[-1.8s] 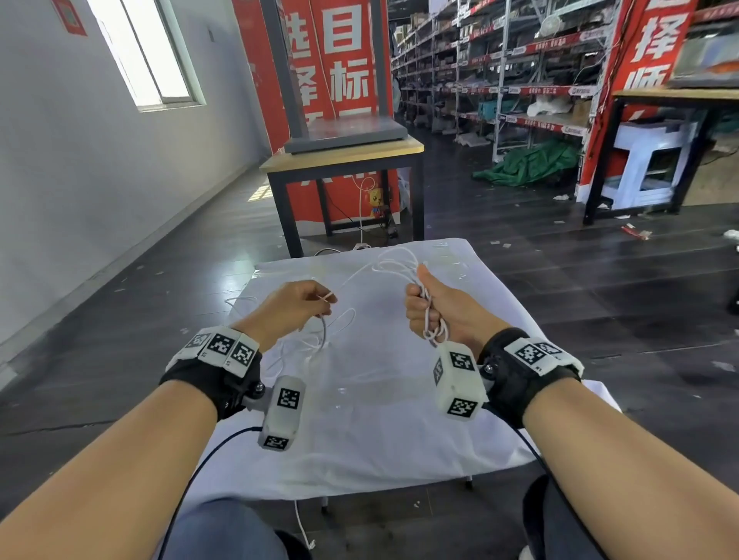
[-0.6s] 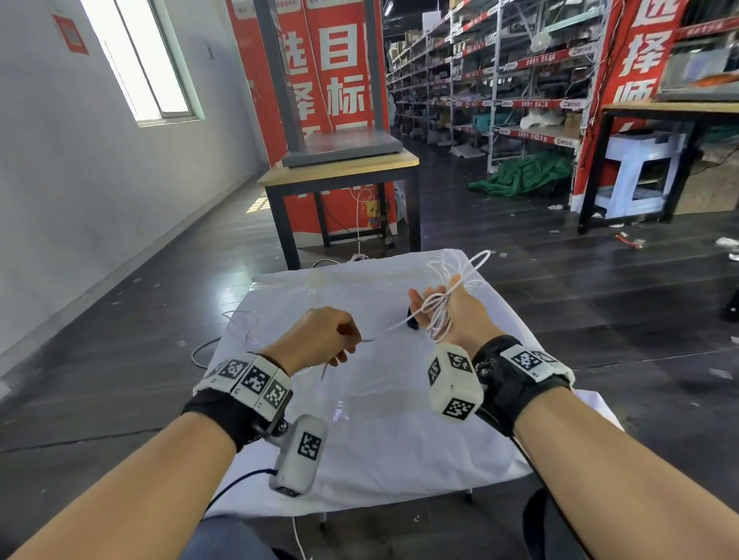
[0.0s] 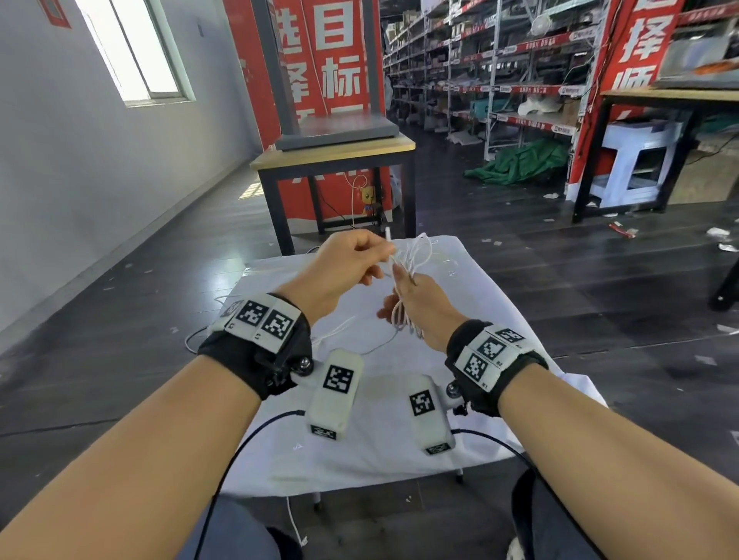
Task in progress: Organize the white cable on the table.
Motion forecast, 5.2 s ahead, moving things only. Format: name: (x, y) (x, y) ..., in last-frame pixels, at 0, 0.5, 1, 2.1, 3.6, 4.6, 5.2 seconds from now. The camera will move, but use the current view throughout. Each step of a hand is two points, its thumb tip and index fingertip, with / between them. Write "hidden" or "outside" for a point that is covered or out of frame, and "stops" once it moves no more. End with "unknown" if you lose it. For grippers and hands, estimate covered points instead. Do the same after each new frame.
white cable: (403, 281) (376, 281) (368, 292) (370, 303) (350, 302) (356, 313) (352, 334)
left hand: (389, 243)/(391, 253) (341, 264)/(350, 269) (358, 284)/(362, 282) (340, 285)/(346, 261) (329, 280)/(340, 286) (325, 279)/(338, 284) (348, 286)/(350, 287)
right hand: (397, 261)/(391, 290) (369, 286)/(367, 311) (363, 299)/(365, 321) (363, 313)/(361, 338) (359, 316)/(365, 327) (360, 293)/(358, 287) (352, 314)/(345, 290)

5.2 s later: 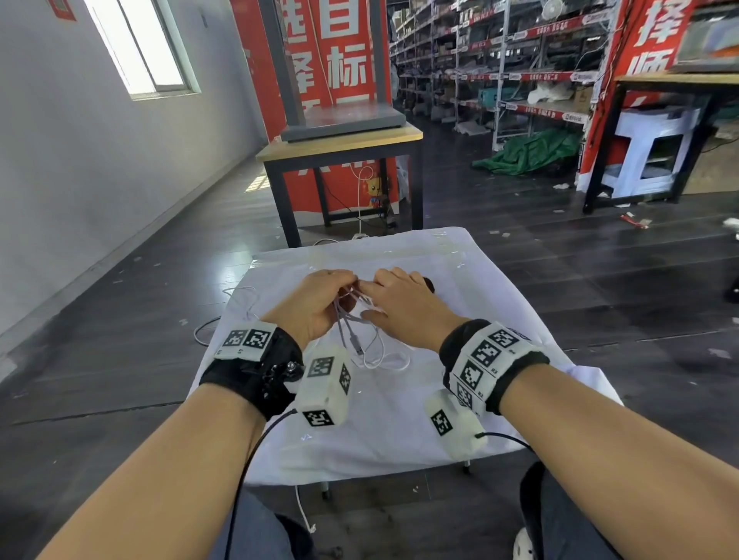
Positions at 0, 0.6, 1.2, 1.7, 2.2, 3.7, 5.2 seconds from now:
white cable: (360, 326) (372, 312) (361, 290) (355, 289) (356, 288) (357, 263) (449, 256)
left hand: (356, 278)/(358, 278) (362, 268)/(376, 263) (338, 266)/(336, 249) (332, 265)/(330, 264) (345, 270)/(352, 278) (332, 242)/(325, 218) (394, 303)/(402, 303)
right hand: (360, 306)/(353, 282) (363, 286)/(349, 291) (366, 290)/(368, 296) (372, 269)/(378, 273) (384, 252)/(378, 266) (350, 286)/(361, 296) (448, 253)/(444, 264)

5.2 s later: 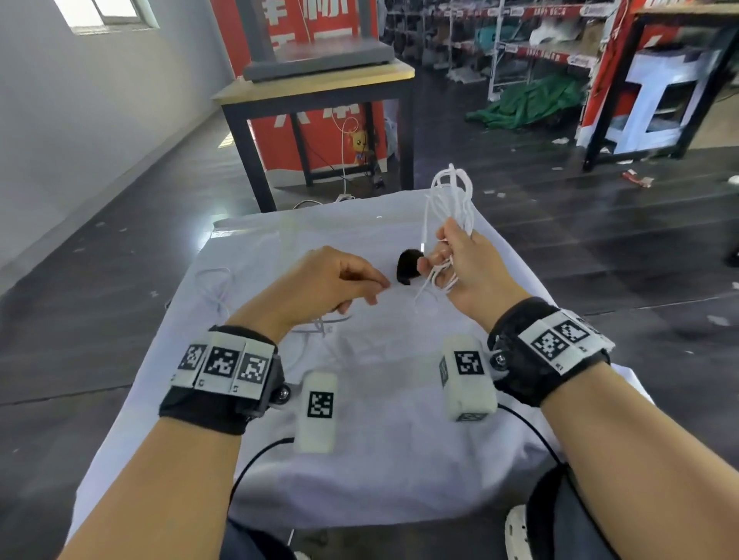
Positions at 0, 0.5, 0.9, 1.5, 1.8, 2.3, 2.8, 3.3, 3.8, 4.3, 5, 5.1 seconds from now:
white cable: (448, 225) (464, 219) (433, 230) (376, 296) (375, 294) (386, 283) (390, 253) (374, 251) (379, 252) (445, 228) (505, 220) (505, 220)
left hand: (377, 287)/(387, 287) (313, 294)/(323, 298) (363, 320)/(375, 317) (335, 234)/(344, 237) (332, 238)/(326, 249) (338, 246)/(350, 263) (352, 208)/(368, 230) (337, 239)/(350, 207) (350, 225)/(355, 200) (392, 284)/(401, 288) (253, 234)/(272, 213) (253, 241)/(291, 228)
right hand: (447, 222)/(441, 236) (461, 221)/(457, 239) (436, 239)/(436, 260) (384, 304)/(396, 325) (377, 282)/(399, 323) (387, 282)/(405, 309) (394, 249)/(402, 282) (370, 273)/(379, 290) (365, 284)/(366, 303) (426, 233)/(414, 251) (482, 227)/(481, 235) (480, 228)/(478, 236)

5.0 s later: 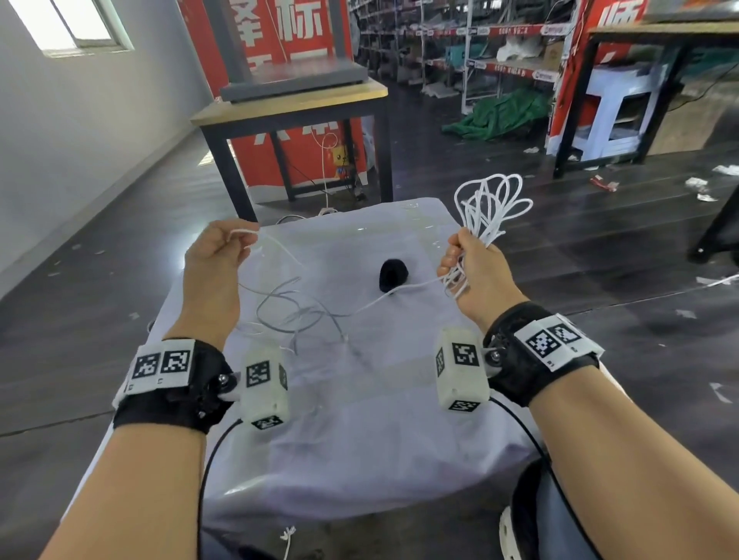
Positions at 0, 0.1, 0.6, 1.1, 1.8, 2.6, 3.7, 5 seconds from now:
white cable: (477, 229) (478, 228) (459, 227) (448, 223) (420, 239) (364, 308) (405, 259) (386, 266)
left hand: (237, 251)/(255, 230) (236, 258)/(274, 244) (310, 293)/(328, 294) (360, 289)/(375, 278) (382, 353)/(408, 344) (354, 283)/(341, 278) (324, 260)/(331, 272) (315, 217)/(327, 238)
right hand: (457, 236)/(456, 244) (456, 237)/(454, 245) (444, 234)/(435, 247) (430, 237)/(424, 252) (414, 261)/(417, 277) (364, 323)/(393, 346) (406, 245)/(416, 268) (383, 267)/(385, 290)

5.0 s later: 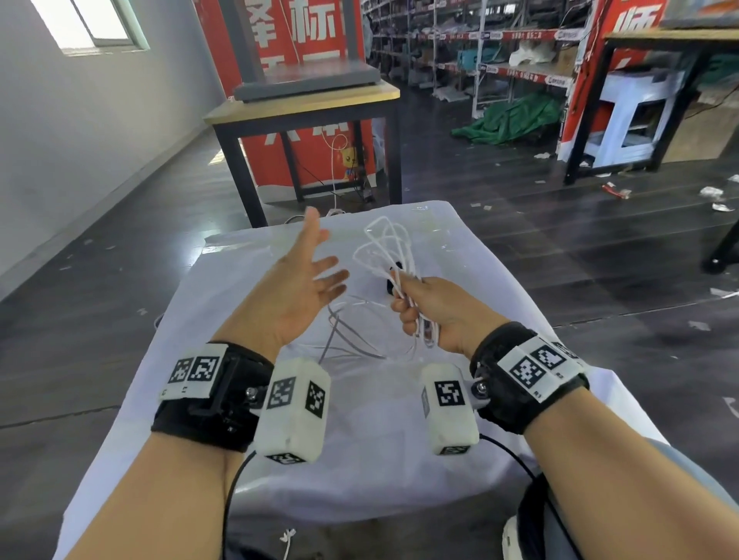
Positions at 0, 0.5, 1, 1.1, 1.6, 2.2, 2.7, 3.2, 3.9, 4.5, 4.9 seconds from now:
white cable: (395, 268) (367, 293) (362, 286) (363, 279) (345, 284) (325, 271) (319, 274) (308, 285) (307, 281) (368, 181) (371, 268)
left hand: (325, 216)/(336, 238) (354, 241)/(363, 254) (347, 248)/(354, 250) (356, 261)/(352, 244) (314, 260)/(320, 246) (304, 237)/(318, 224) (300, 244)/(296, 211) (274, 249)/(268, 233) (295, 251)/(294, 243) (339, 353)/(341, 344) (276, 259)/(283, 267)
right hand: (392, 269)/(393, 292) (348, 290)/(368, 330) (340, 307)/(376, 329) (345, 294)/(376, 324) (335, 317)/(365, 333) (323, 327)/(351, 329) (319, 341)/(336, 367) (305, 313)/(301, 309) (304, 296)/(321, 317) (362, 185)/(377, 221) (377, 284)/(400, 304)

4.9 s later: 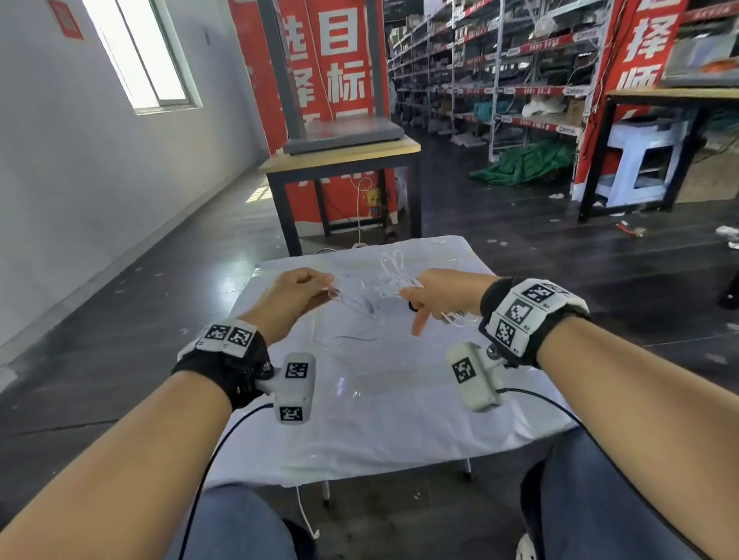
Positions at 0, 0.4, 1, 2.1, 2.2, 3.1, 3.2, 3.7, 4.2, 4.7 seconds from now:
white cable: (398, 283) (414, 289) (424, 248) (399, 313) (390, 313) (374, 306) (375, 307) (382, 286) (406, 266) (429, 247)
left hand: (327, 275)/(332, 282) (252, 268)/(270, 273) (299, 296)/(279, 272) (382, 297)/(395, 302) (374, 289)/(382, 293) (345, 292)/(352, 296) (345, 295)/(351, 295) (348, 264)/(354, 256) (361, 297)/(368, 287) (381, 319)/(381, 332)
right hand: (403, 295)/(420, 310) (416, 286)/(430, 310) (421, 247)/(423, 270) (386, 303)/(402, 329) (379, 286)/(394, 330) (375, 303)/(391, 326) (374, 307)/(390, 327) (366, 302)/(371, 318) (391, 275)/(390, 287) (414, 249)/(416, 258)

